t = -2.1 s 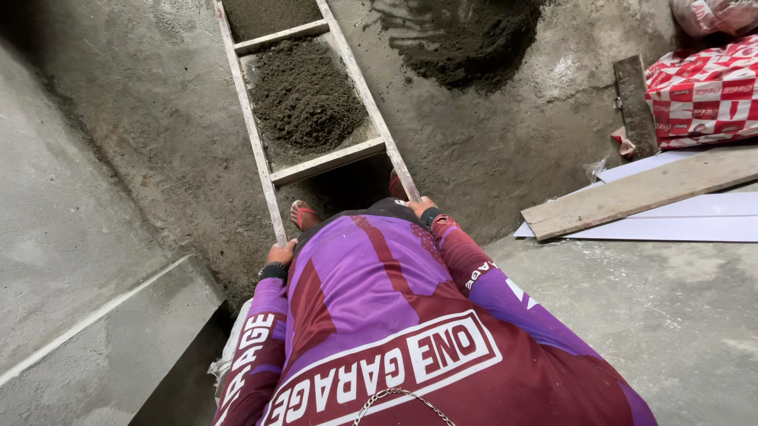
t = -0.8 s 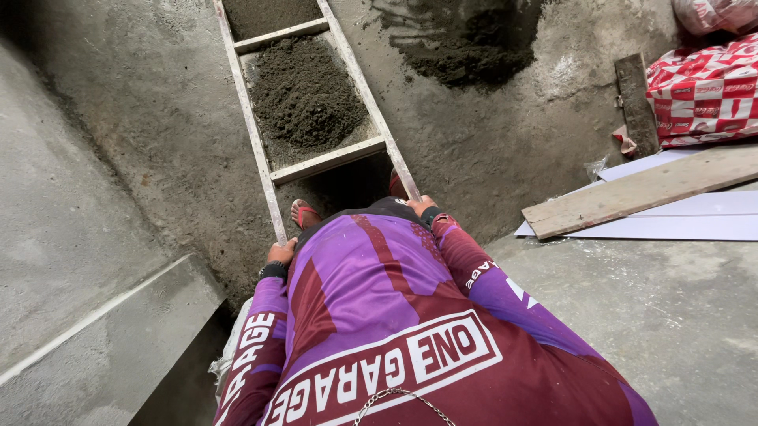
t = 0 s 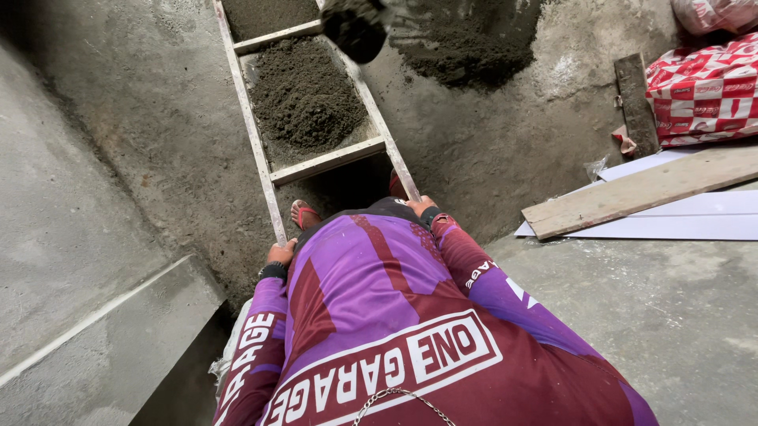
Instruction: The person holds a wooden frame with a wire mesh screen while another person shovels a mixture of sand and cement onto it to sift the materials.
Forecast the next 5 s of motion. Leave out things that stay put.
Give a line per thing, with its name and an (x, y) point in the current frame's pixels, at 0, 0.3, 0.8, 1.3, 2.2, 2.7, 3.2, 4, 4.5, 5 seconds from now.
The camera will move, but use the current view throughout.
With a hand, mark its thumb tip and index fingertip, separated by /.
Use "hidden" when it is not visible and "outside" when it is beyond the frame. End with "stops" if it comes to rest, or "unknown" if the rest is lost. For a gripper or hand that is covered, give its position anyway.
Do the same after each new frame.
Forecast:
wooden frame sieve with wire mesh: (308, 104) (308, 105) (308, 104) (307, 106) (306, 105) (306, 106) (308, 107) (307, 106) (306, 106) (293, 78)

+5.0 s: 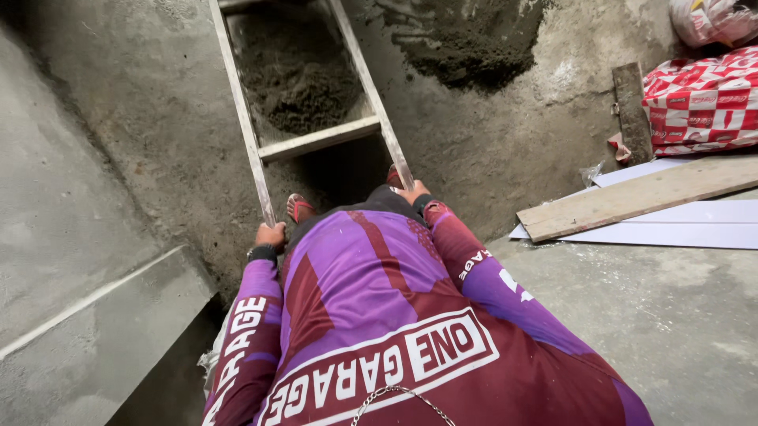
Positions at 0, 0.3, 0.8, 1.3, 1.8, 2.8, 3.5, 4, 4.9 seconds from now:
wooden frame sieve with wire mesh: (296, 69) (267, 7) (274, 17) outside (291, 41) (281, 4) (297, 41) outside (288, 26)
left hand: (285, 223)/(277, 228) (237, 153)/(242, 166) (256, 196)/(256, 203) (244, 159)/(257, 171) (271, 231)/(283, 235) (252, 184)/(269, 193) (274, 223)/(282, 224) (265, 196)/(251, 183) (266, 213)/(278, 218)
right hand: (394, 192)/(405, 187) (385, 122)/(398, 117) (400, 165)/(408, 153) (399, 105)/(393, 134) (423, 181)/(415, 209) (413, 129)/(415, 146) (408, 186)/(416, 198) (395, 141)/(405, 146) (404, 185)/(411, 195)

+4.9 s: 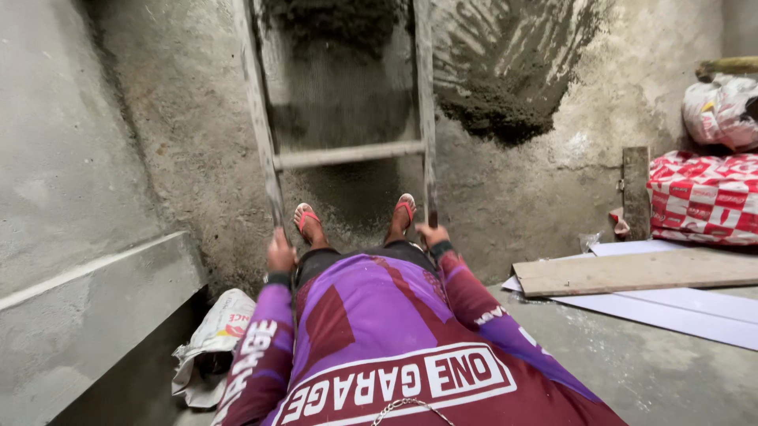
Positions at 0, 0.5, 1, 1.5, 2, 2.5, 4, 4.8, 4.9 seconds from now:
wooden frame sieve with wire mesh: (341, 65) (329, 5) (344, 81) (339, 46) (329, 34) (325, 54) (349, 267) (494, 163) (501, 158)
left hand: (280, 228)/(289, 234) (245, 104)/(265, 130) (282, 235)/(290, 240) (273, 183)/(286, 194) (265, 163)/(281, 178) (267, 194)/(284, 209) (337, 415)/(317, 425) (495, 301)/(485, 302) (500, 305)/(501, 306)
right hand: (415, 227)/(419, 238) (414, 115)/(416, 129) (417, 234)/(421, 242) (413, 183)/(418, 195) (410, 161)/(413, 172) (408, 187)/(411, 196) (481, 373)/(481, 374) (599, 239)/(604, 235) (594, 235)/(599, 233)

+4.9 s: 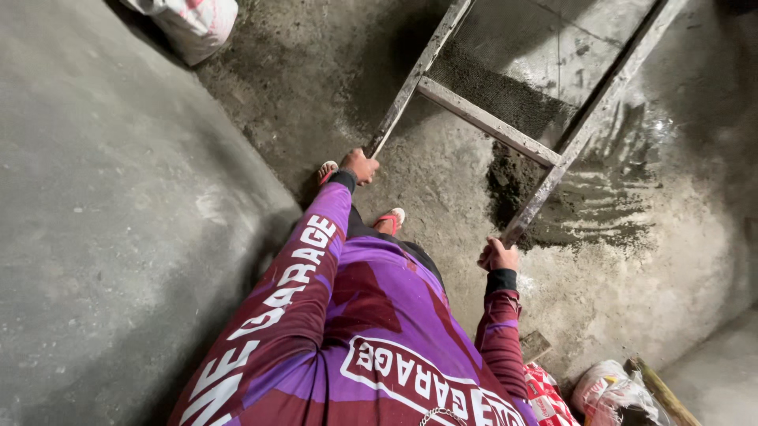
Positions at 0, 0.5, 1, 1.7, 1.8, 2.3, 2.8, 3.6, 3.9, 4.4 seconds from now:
wooden frame sieve with wire mesh: (537, 47) outside outside outside outside outside outside outside outside outside
left hand: (375, 167)/(373, 173) (416, 55)/(410, 50) outside outside outside outside outside outside outside outside
right hand: (487, 235)/(489, 242) (499, 172)/(500, 177) (448, 92)/(449, 95) (434, 72)/(431, 77) (430, 64)/(424, 75) (428, 44)/(412, 54) (433, 65)/(415, 71) (432, 71)/(410, 77) (432, 72)/(411, 77) (431, 64)/(420, 75)

